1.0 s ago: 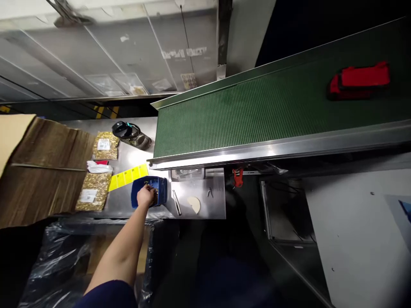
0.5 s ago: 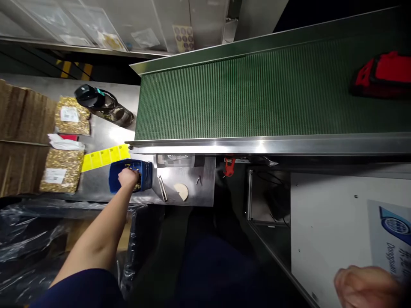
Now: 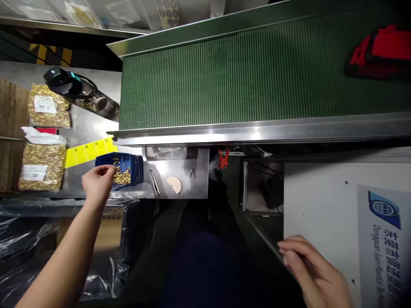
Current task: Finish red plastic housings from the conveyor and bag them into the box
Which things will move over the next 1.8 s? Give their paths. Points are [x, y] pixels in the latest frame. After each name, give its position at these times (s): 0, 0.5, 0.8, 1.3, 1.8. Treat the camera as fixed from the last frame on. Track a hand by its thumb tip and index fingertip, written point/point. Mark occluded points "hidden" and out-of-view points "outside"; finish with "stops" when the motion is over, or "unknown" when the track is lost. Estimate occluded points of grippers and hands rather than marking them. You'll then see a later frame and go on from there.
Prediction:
small brass insert: [114, 169] [218, 257] [227, 274] [235, 266] [248, 280]
small brass insert: hidden hidden hidden [250, 278] [258, 287]
left hand: [123, 169]/[121, 171] [223, 256]/[224, 255] [233, 281]/[232, 264] [243, 269]/[238, 274] [255, 283]/[250, 271]
right hand: [277, 246]/[271, 242] [221, 254]/[214, 247] [232, 275]/[225, 278] [254, 274]/[251, 275] [260, 285]/[256, 280]

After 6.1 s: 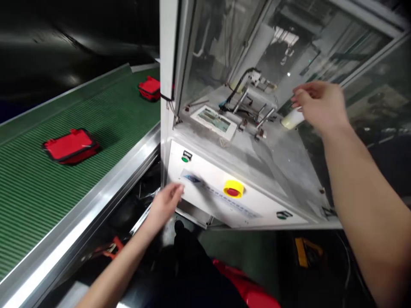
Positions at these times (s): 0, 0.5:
left hand: [184, 187]/[184, 190] [192, 158]/[187, 158]
right hand: [306, 105]/[299, 107] [285, 211]/[289, 221]

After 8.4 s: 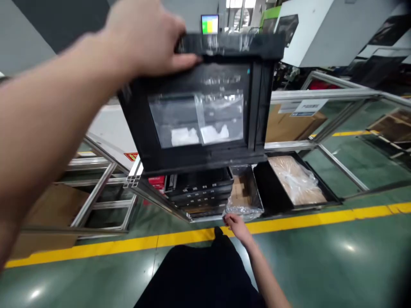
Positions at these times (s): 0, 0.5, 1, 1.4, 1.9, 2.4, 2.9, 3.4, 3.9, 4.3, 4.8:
black plastic crate with white bags: [199, 107] [198, 119] [198, 130] [197, 139] stops
clear plastic label pouch: [220, 118] [218, 139] [217, 157] [216, 169] [214, 172] [213, 171] [211, 169] [214, 168] [211, 168] stops
right hand: [225, 218]/[224, 222] [223, 244]/[223, 248] [228, 222]/[227, 227] [230, 190]/[231, 182] [228, 173]/[222, 177] [224, 176]/[220, 175] [219, 178]/[217, 175] [221, 173]/[228, 172] [223, 172]/[223, 169] [222, 176]/[218, 171] [217, 181]/[212, 176]

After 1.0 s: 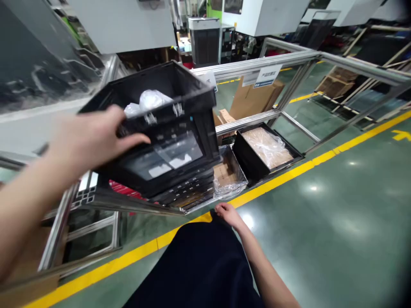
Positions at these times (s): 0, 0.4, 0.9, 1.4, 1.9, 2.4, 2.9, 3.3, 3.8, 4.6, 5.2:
black plastic crate with white bags: [154, 120] [157, 130] [158, 130] [156, 128] [154, 127] [156, 127] [154, 129] [152, 129] [154, 129] [151, 134] [152, 137]
clear plastic label pouch: [185, 145] [188, 158] [187, 162] [185, 161] [182, 159] [185, 158] [183, 158] [180, 159] [179, 160] [169, 174] [208, 177]
right hand: [216, 205]/[216, 210] [208, 175]/[208, 167] [200, 159]/[196, 165] [197, 163]/[194, 164] [192, 167]/[190, 164] [193, 161]/[201, 158] [195, 159]/[195, 156] [194, 163]/[189, 160] [190, 170]/[183, 166] [175, 195]/[166, 192] [220, 185]/[221, 183]

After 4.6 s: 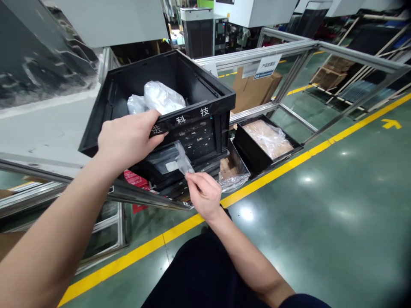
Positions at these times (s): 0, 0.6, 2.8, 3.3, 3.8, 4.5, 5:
clear plastic label pouch: [184, 160] [220, 164] hidden hidden hidden hidden hidden
left hand: [167, 136]/[155, 123] [179, 150]/[169, 116] unknown
right hand: [191, 180]/[183, 177] [232, 170]/[232, 169] unknown

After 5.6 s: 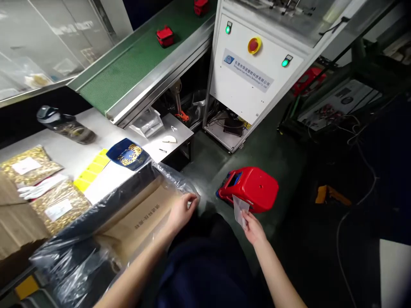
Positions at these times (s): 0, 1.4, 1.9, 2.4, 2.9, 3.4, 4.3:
clear plastic label pouch: [241, 211] [176, 183] [174, 184] [175, 178] stops
clear plastic liner bag: [119, 235] [119, 229] [119, 232] [118, 227] [117, 225] [116, 227] [115, 223]
left hand: [197, 201]/[198, 202] [175, 177]/[172, 178] [178, 179]/[172, 178] [178, 177]/[173, 176] [179, 175]/[171, 174] [176, 174]/[165, 175] [177, 173]/[167, 173]
right hand: [241, 211]/[242, 211] [179, 179]/[178, 180] [175, 182]/[178, 182] [168, 177]/[176, 181] [169, 178]/[175, 183] [169, 178]/[176, 185] [173, 177]/[178, 184]

